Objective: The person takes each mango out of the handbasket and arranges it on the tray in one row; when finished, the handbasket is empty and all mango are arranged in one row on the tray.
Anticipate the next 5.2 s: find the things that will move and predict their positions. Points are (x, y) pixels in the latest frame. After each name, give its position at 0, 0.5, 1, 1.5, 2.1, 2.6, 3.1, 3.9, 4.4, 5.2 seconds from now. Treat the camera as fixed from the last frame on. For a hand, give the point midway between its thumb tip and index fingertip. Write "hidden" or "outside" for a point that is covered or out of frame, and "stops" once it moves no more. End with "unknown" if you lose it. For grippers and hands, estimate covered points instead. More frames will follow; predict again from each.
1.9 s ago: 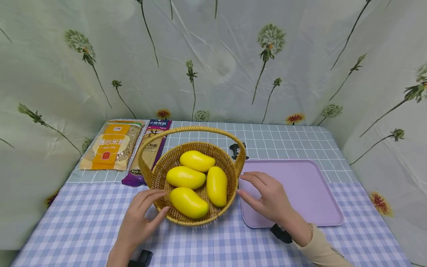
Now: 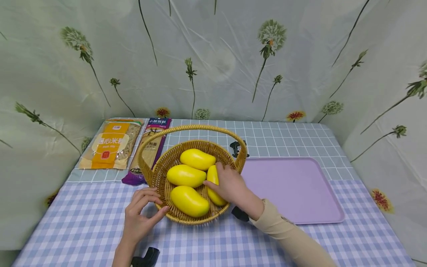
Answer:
yellow mango: (216, 185) (216, 186) (214, 184) (211, 182) (213, 179) (224, 178) (246, 178) (264, 177) (264, 181) (262, 186)
right hand: (209, 174) (207, 174) (206, 175) (204, 175) (208, 175) (223, 178) (250, 177) (264, 171) (261, 173) (258, 175)

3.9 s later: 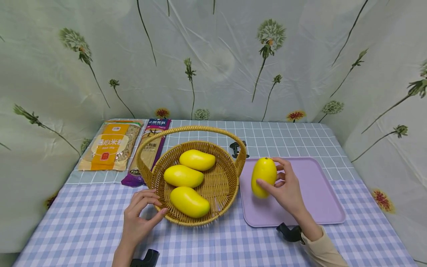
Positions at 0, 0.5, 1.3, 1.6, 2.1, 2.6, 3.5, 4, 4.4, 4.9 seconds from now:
yellow mango: (264, 178) (264, 182) (262, 187) stops
right hand: (264, 171) (261, 173) (258, 176) (256, 176) (257, 174) (260, 175) (259, 172) (231, 180) (203, 187) (188, 189)

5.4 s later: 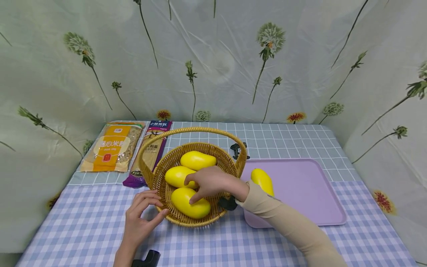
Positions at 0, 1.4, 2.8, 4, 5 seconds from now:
yellow mango: (191, 203) (194, 202) (197, 190) (218, 182) (272, 173)
right hand: (185, 196) (187, 203) (191, 190) (216, 182) (275, 171)

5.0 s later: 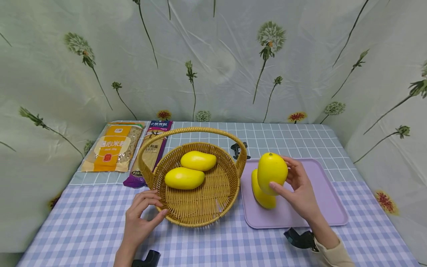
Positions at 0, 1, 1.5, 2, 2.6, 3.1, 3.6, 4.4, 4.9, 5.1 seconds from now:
yellow mango: (272, 174) (287, 175) (286, 182) (285, 185) stops
right hand: (275, 171) (290, 171) (288, 176) (287, 178) (287, 179) (286, 180) (290, 179) (291, 177) (269, 178) (255, 180)

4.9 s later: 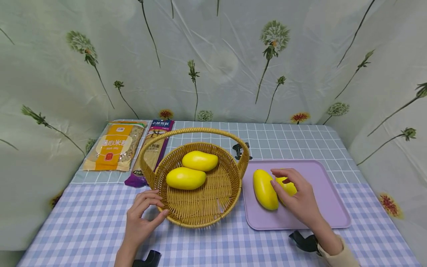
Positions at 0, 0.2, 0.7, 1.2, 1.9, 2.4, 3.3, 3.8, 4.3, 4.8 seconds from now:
yellow mango: (186, 179) (186, 179) (186, 179) (186, 179) (186, 179) (186, 179) (186, 182) (187, 185) (189, 187) (190, 189)
right hand: (271, 180) (258, 182) (220, 189) (192, 184) (180, 176) (178, 176) (177, 180) (179, 182) (180, 184) (181, 186)

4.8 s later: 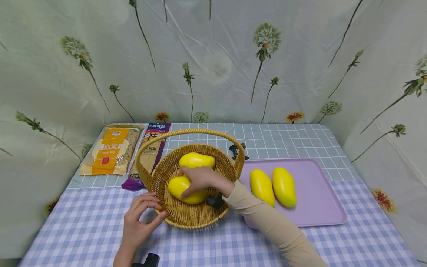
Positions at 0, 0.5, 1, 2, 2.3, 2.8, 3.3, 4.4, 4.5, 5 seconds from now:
yellow mango: (187, 190) (188, 185) (187, 182) (198, 184) (209, 188) (232, 187) (262, 180) (310, 173) (311, 174) (309, 181)
right hand: (178, 188) (180, 181) (180, 179) (195, 182) (207, 186) (232, 184) (265, 174) (316, 169) (318, 169) (314, 175)

